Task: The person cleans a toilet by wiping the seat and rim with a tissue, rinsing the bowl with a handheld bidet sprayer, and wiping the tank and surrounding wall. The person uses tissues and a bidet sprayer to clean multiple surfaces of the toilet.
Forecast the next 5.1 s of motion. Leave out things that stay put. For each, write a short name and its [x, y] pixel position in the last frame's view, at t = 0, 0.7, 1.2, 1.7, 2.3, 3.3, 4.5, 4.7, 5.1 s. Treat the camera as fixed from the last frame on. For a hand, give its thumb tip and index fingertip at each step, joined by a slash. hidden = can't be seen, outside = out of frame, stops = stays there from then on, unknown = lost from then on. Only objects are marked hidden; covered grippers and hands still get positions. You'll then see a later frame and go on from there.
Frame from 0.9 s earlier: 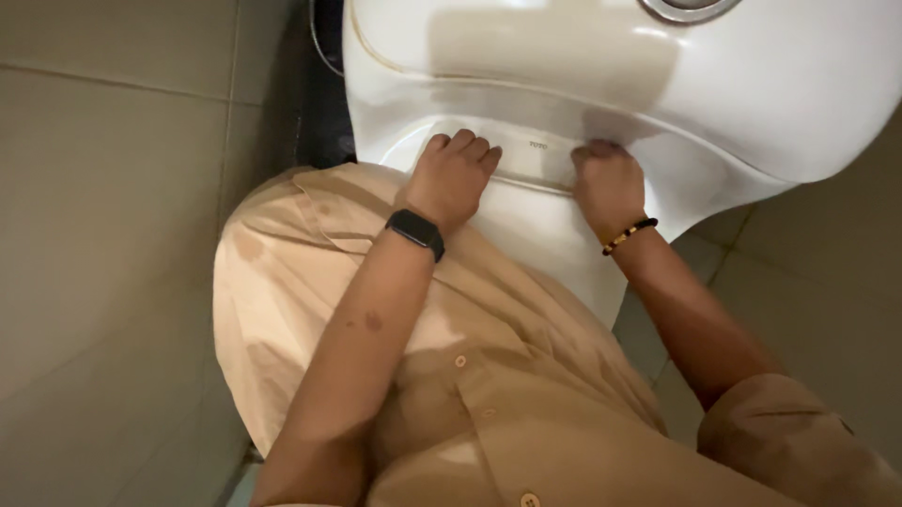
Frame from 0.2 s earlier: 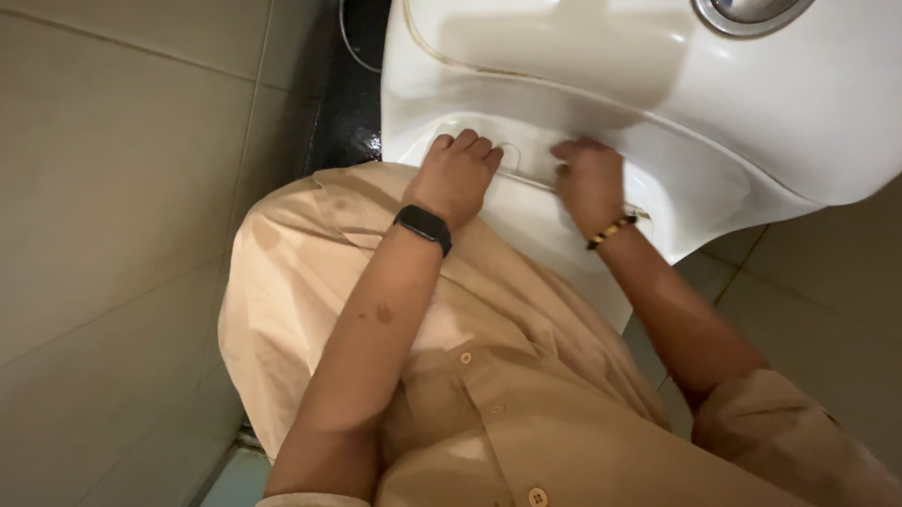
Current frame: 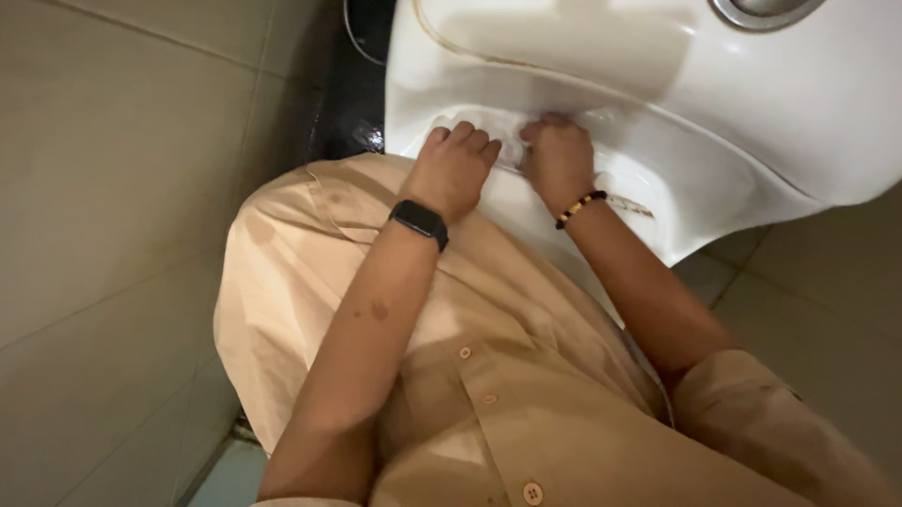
small dark scouring pad: [555, 120] [580, 125] [539, 113] [573, 118] [573, 115] [534, 96] [500, 91] [509, 93] [525, 95]
left hand: [474, 168]/[494, 148] [475, 164]/[496, 142] [477, 162]/[493, 146] [477, 159]/[494, 139] [466, 149]/[482, 131] [446, 128]/[447, 119] [443, 134]/[445, 127] [441, 132]/[443, 125] [446, 159]/[462, 125]
right hand: [541, 147]/[528, 137] [560, 156]/[547, 147] [524, 142]/[515, 135] [551, 144]/[541, 133] [549, 134]/[537, 123] [506, 133]/[497, 123] [479, 130]/[473, 125] [453, 144]/[454, 139] [501, 130]/[499, 123]

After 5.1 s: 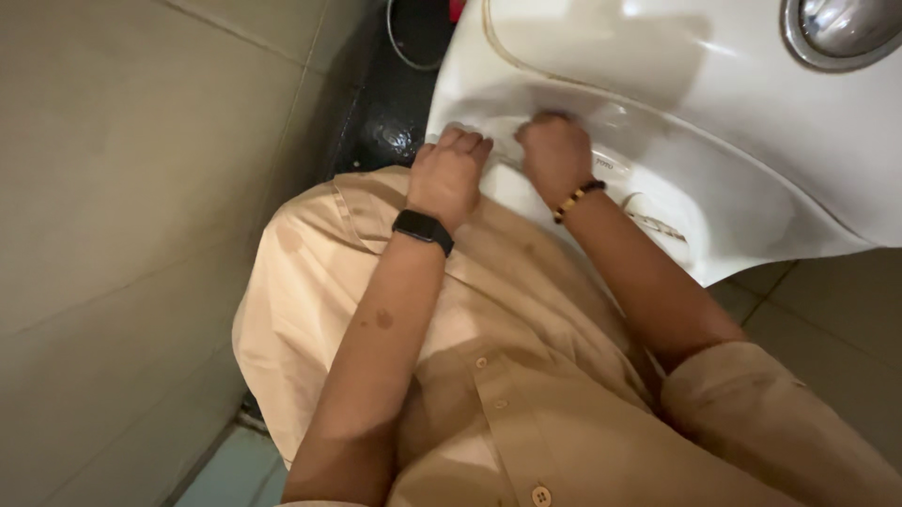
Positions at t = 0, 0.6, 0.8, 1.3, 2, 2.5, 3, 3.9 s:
small dark scouring pad: [550, 117] [571, 131] [626, 160] [606, 150] [555, 145] [548, 139] [547, 132] [668, 134]
left hand: [470, 175]/[487, 143] [465, 171]/[483, 147] [466, 168]/[486, 145] [476, 171]/[500, 151] [477, 177]/[496, 162] [473, 176]/[493, 163] [464, 177]/[484, 163] [459, 159]/[476, 139]
right hand: [525, 150]/[523, 143] [557, 158]/[556, 158] [602, 183]/[589, 176] [579, 181]/[565, 179] [530, 181]/[522, 170] [536, 169]/[525, 161] [537, 159]/[534, 150] [653, 159]/[645, 154]

